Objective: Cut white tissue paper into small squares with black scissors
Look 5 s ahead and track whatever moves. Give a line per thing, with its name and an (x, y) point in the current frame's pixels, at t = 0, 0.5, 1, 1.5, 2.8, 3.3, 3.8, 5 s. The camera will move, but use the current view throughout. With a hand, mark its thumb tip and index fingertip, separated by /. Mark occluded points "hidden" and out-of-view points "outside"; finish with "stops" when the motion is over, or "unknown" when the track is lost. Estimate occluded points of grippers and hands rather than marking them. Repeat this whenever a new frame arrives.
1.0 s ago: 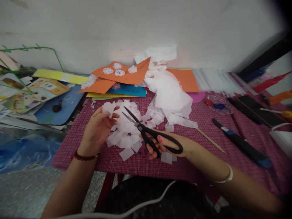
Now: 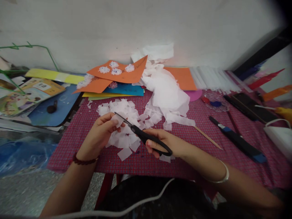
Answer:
black-handled scissors: (141, 134) (156, 123) (171, 131) (219, 101) (214, 109) (157, 126) (146, 122) (148, 124)
white tissue strip: (182, 120) (182, 120) (182, 120) hidden (158, 100) (125, 109) (121, 113) (126, 109)
left hand: (121, 122)/(120, 123) (111, 116)/(112, 109) unknown
right hand: (142, 144)/(142, 143) (174, 131)/(149, 132) (195, 141)/(170, 147) (243, 107)/(198, 107) (237, 128)/(197, 114) (162, 143)/(147, 125) (148, 134)/(138, 122) (147, 136)/(140, 124)

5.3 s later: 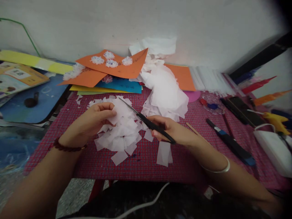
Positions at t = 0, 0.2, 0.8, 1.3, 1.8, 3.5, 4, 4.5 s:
black-handled scissors: (147, 122) (149, 123) (143, 127) (141, 129) (142, 128) (170, 112) (224, 91) (220, 92)
white tissue strip: (118, 109) (113, 105) (118, 113) (107, 108) (112, 100) hidden hidden hidden
left hand: (119, 114)/(115, 114) (113, 108)/(108, 107) (119, 114)/(113, 116) (108, 110)/(111, 108) (113, 104)/(111, 108) (116, 113)/(112, 110) (120, 104)/(123, 92) (169, 109)/(170, 110)
right hand: (149, 136)/(141, 124) (154, 140)/(142, 127) (143, 144)/(135, 127) (159, 141)/(138, 139) (159, 139)/(141, 139) (191, 126)/(162, 117) (227, 90)/(211, 95) (222, 94)/(204, 96)

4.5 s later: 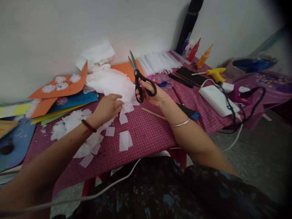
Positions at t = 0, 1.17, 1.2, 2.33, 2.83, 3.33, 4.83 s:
black-handled scissors: (139, 77) (137, 86) (137, 86) (93, 123) (94, 123) (90, 120) (86, 128)
white tissue strip: hidden hidden hidden (68, 119) (69, 121) (54, 121) (67, 128)
left hand: (120, 105)/(123, 104) (123, 111)/(122, 113) (121, 109)/(120, 111) (69, 125)/(67, 110) (69, 124)/(68, 113) (53, 127)/(50, 129) (69, 127)/(66, 131)
right hand: (136, 78)/(134, 83) (130, 88)/(136, 92) (130, 87)/(136, 92) (93, 135)/(88, 124) (92, 132)/(92, 124) (90, 131)/(91, 124) (83, 136)/(92, 133)

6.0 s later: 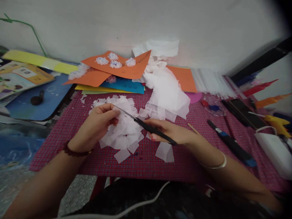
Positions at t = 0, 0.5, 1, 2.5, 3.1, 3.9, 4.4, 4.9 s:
black-handled scissors: (144, 125) (145, 124) (185, 99) (169, 137) (164, 127) (152, 126) (155, 125) (150, 128)
white tissue strip: (119, 113) (115, 106) hidden hidden hidden hidden hidden hidden
white tissue strip: hidden hidden hidden (126, 118) (116, 118) (119, 122) (113, 113) (122, 117)
left hand: (123, 113)/(116, 115) (120, 112)/(117, 108) unknown
right hand: (147, 140)/(139, 130) (153, 139)/(142, 132) (208, 115)/(169, 108) (187, 156)/(158, 140) (176, 143)/(156, 132) (157, 136)/(147, 133) (167, 140)/(151, 136) (155, 142)/(144, 135)

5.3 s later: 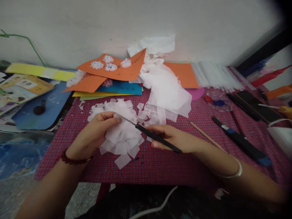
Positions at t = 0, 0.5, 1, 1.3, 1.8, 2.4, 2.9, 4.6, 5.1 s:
black-handled scissors: (146, 132) (148, 132) (147, 134) (153, 129) (152, 131) (146, 132) (147, 132) (208, 113) (168, 152)
white tissue strip: (118, 122) (110, 116) (117, 117) (115, 110) (116, 112) (117, 118) hidden hidden hidden
left hand: (125, 120)/(121, 124) (110, 117)/(105, 115) (117, 119)/(113, 109) (113, 116)/(108, 103) (114, 118)/(114, 105) (120, 119)/(118, 108) (117, 119)/(116, 106) unknown
right hand: (148, 148)/(140, 136) (153, 149)/(145, 139) (150, 148)/(142, 136) (157, 146)/(147, 133) (157, 148)/(147, 135) (151, 146)/(146, 140) (158, 147)/(149, 144) (223, 127)/(193, 122) (180, 178)/(158, 153)

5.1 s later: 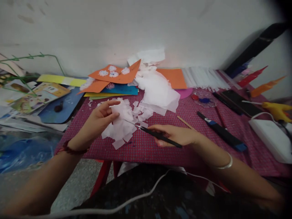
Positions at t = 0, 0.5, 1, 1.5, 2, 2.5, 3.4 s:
black-handled scissors: (151, 132) (145, 122) (140, 119) (140, 120) (141, 114) stops
white tissue strip: (119, 117) (119, 110) (117, 115) (118, 116) (118, 112) (113, 104) (115, 105)
left hand: (121, 113)/(121, 103) (117, 103)/(122, 103) (117, 104)/(123, 103) (120, 105)/(127, 107) (117, 99)/(125, 101) (114, 105)/(113, 106) (113, 109)/(110, 111)
right hand: (156, 146)/(145, 135) (147, 133)/(141, 125) (143, 128)/(139, 124) (144, 126)/(138, 124) (143, 119)/(141, 120) (147, 123)/(140, 120) (142, 122)/(140, 121)

